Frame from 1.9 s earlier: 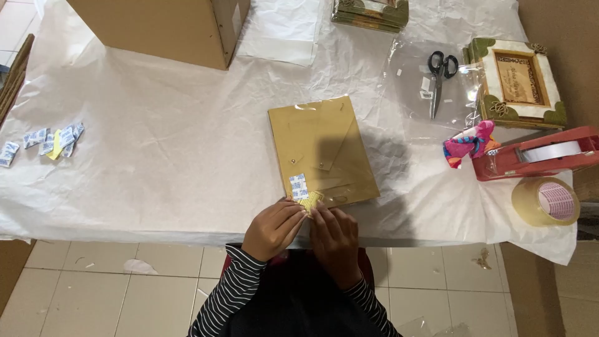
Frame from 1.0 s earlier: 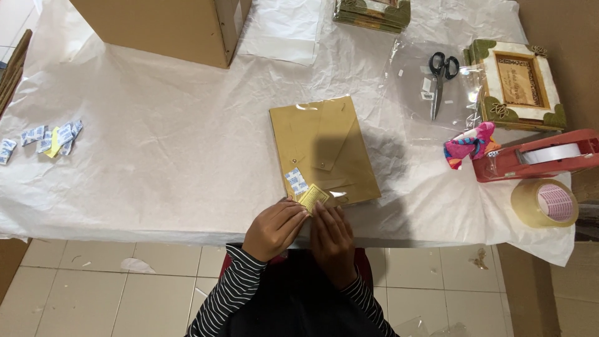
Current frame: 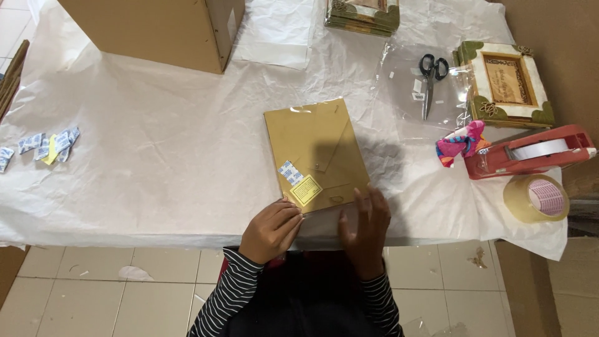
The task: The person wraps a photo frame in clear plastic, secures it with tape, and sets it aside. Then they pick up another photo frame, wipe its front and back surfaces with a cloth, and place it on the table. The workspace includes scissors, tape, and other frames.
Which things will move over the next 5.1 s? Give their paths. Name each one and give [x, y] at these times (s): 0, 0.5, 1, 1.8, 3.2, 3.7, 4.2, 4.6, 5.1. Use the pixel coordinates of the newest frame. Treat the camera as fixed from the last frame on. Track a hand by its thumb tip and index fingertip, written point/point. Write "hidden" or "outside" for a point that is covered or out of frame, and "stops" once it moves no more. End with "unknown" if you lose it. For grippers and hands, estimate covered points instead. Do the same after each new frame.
photo frame in clear plastic sleeve: [316, 155] [317, 156] [316, 156] [317, 153] [312, 152] [312, 151] [320, 161] [332, 187] [341, 177]
left hand: [304, 218]/[303, 216] [298, 218]/[297, 203] [295, 215]/[292, 205] [292, 211]/[289, 212] [272, 213]/[276, 202] [277, 211]/[277, 192] [278, 203]/[282, 198] [275, 209]/[277, 203] [282, 172]/[278, 160]
right hand: [345, 211]/[357, 189] [348, 203]/[355, 187] [349, 205]/[355, 189] [348, 204]/[354, 193] [350, 209]/[361, 186] [344, 210]/[357, 184] [366, 196]/[372, 185] [378, 205]/[395, 190] [395, 180]/[409, 163]

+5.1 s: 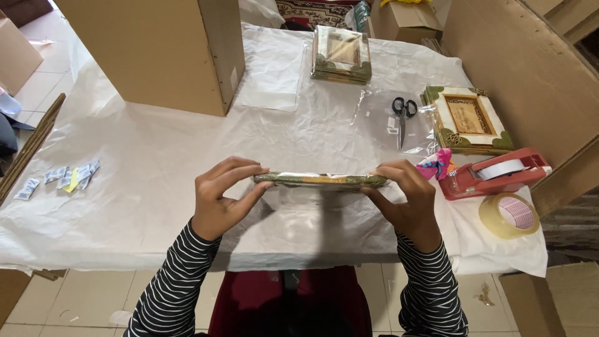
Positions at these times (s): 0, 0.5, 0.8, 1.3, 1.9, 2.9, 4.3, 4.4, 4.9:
photo frame in clear plastic sleeve: [318, 184] [317, 181] [317, 179] [321, 182] [321, 182] [323, 173] stops
left hand: [270, 179]/[267, 168] [294, 165]/[295, 164] [295, 162]/[295, 163] [294, 163]/[300, 164] [294, 168]/[309, 169] [320, 177]/[318, 152] stops
right hand: [364, 187]/[374, 173] [349, 169]/[354, 170] [349, 165]/[354, 167] [346, 160]/[354, 167] [346, 161]/[355, 166] [371, 162]/[379, 152] [362, 151]/[381, 141] [365, 150]/[386, 140] [372, 152]/[393, 140]

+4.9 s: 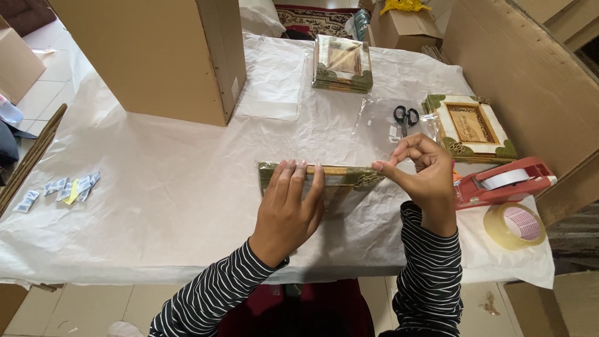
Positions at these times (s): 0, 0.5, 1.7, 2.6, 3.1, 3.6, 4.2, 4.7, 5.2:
right hand: [375, 164]/[397, 152] [379, 162]/[387, 158] [483, 189]/[483, 191] [491, 179]/[481, 183] [488, 180]/[480, 184] [469, 174]/[463, 171] [460, 176]/[450, 176] [463, 179]/[451, 179] [466, 179]/[447, 184]

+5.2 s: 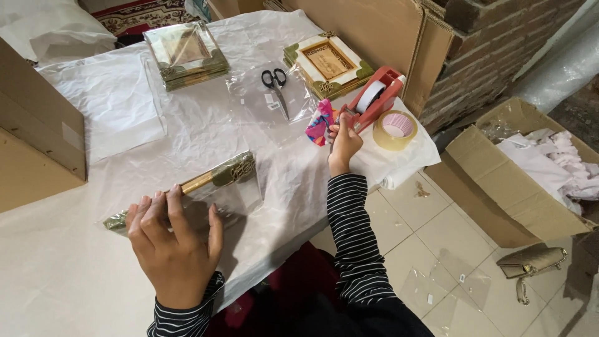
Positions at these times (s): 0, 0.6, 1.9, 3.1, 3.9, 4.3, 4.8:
right hand: [343, 113]/[333, 125] [344, 111]/[337, 124] [345, 113]/[333, 126] [346, 115]/[340, 133] stops

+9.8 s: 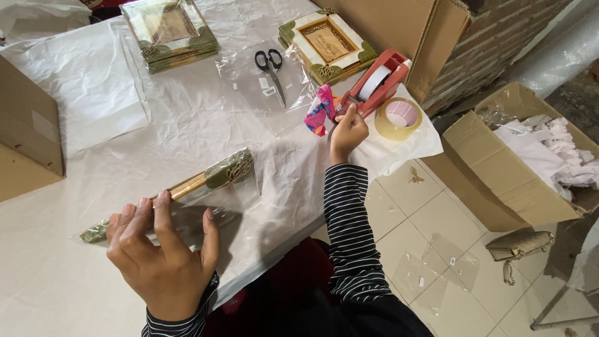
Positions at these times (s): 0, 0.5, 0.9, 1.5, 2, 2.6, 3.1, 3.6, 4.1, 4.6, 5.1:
photo frame in clear plastic sleeve: [183, 202] [184, 203] [186, 202] [182, 214] [173, 222] [178, 220] [181, 217] [185, 212] [184, 212] [183, 212] [181, 207]
strip of clear tape: hidden [350, 111] [340, 100] [334, 113] [246, 151] [245, 154] [245, 154] [247, 155] [241, 164] [238, 166] [235, 168]
left hand: [205, 209]/[159, 195] [206, 209]/[162, 196] [206, 210]/[164, 194] [186, 217]/[158, 193] [169, 234]/[151, 207] [175, 235]/[152, 213] [160, 228]/[157, 213] [168, 221]/[164, 205] [175, 214]/[167, 204] [172, 215]/[166, 204] [172, 209]/[166, 202]
right hand: [354, 106]/[338, 117] [351, 114]/[338, 119] [338, 102]/[331, 115] [335, 117]/[328, 119] [198, 220]/[202, 212] [187, 221]/[193, 214] [185, 217]/[198, 217] [187, 213]/[203, 217] [180, 214]/[201, 220] [182, 213]/[198, 219] [182, 207]/[195, 214]

